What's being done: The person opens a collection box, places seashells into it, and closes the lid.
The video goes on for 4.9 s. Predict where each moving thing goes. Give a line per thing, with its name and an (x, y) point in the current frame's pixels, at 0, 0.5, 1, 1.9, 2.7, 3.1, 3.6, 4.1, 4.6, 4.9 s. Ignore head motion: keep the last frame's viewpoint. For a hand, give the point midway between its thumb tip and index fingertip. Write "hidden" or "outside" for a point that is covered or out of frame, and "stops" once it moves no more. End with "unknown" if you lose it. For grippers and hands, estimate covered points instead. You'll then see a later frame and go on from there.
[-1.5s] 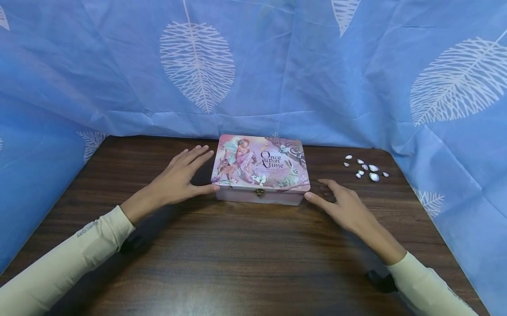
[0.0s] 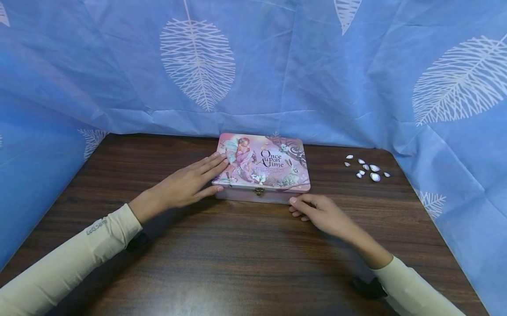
right hand: (294, 204) (280, 201) (272, 196) (269, 201) (281, 201) (310, 189) (311, 177) (313, 176) (317, 168) (321, 158)

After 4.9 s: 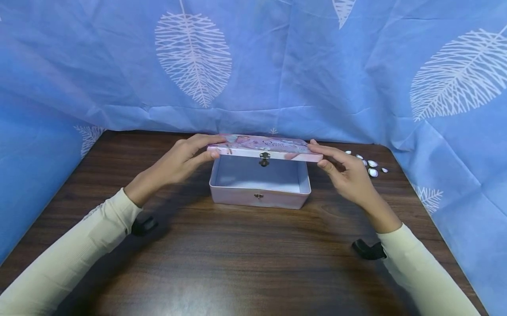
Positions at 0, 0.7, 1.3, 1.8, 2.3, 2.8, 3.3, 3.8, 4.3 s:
left hand: (228, 145) (225, 126) (217, 116) (218, 122) (218, 120) (217, 117) (218, 112) stops
right hand: (318, 154) (331, 133) (335, 128) (333, 130) (328, 130) (325, 130) (325, 126) (324, 123) (319, 127)

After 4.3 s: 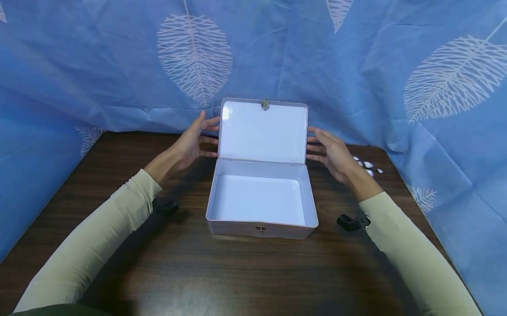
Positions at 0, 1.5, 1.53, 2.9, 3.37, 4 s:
pink tin box with hinged lid: (261, 173) (262, 188) stops
left hand: (220, 114) (220, 132) (221, 132) (225, 166) (226, 173) (225, 185)
right hand: (317, 128) (312, 144) (312, 144) (341, 159) (352, 160) (361, 163)

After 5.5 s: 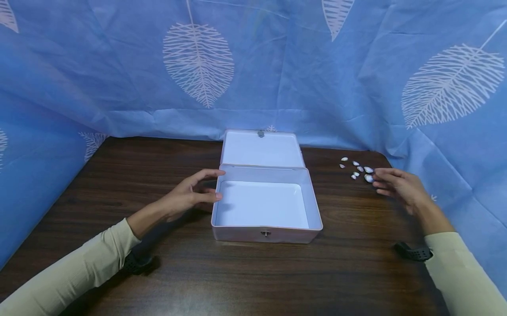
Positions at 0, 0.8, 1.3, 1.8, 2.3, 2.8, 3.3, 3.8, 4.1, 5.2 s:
large white seashell: (368, 178) (369, 179) (368, 178) (368, 179) (368, 178) (361, 176) (345, 171) (334, 169) (329, 167) (306, 165)
right hand: (381, 172) (377, 179) (375, 178) (375, 179) (375, 178) (367, 176) (351, 172) (340, 171) (336, 169) (311, 167)

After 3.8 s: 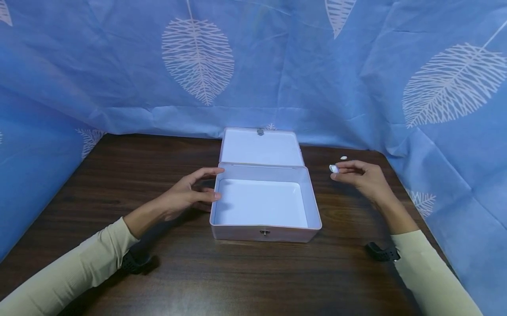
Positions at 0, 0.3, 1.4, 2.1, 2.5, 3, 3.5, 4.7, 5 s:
large white seashell: (334, 169) (329, 166) (306, 164) (284, 173) (278, 180) (278, 198) stops
right hand: (340, 170) (336, 168) (311, 166) (290, 175) (283, 178) (291, 176) (308, 174) (347, 175) (357, 174)

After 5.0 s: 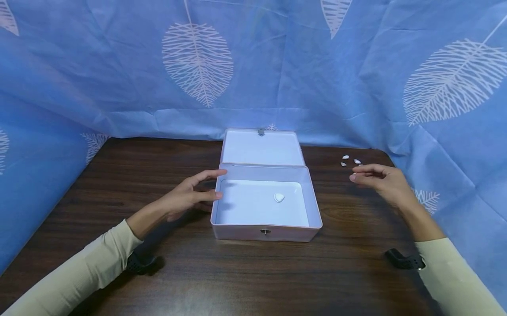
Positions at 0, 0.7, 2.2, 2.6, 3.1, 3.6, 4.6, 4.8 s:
small pinkish-white seashell: hidden hidden hidden (382, 173) (383, 174) (383, 171) (360, 161) (351, 161)
right hand: (358, 173) (372, 177) unknown

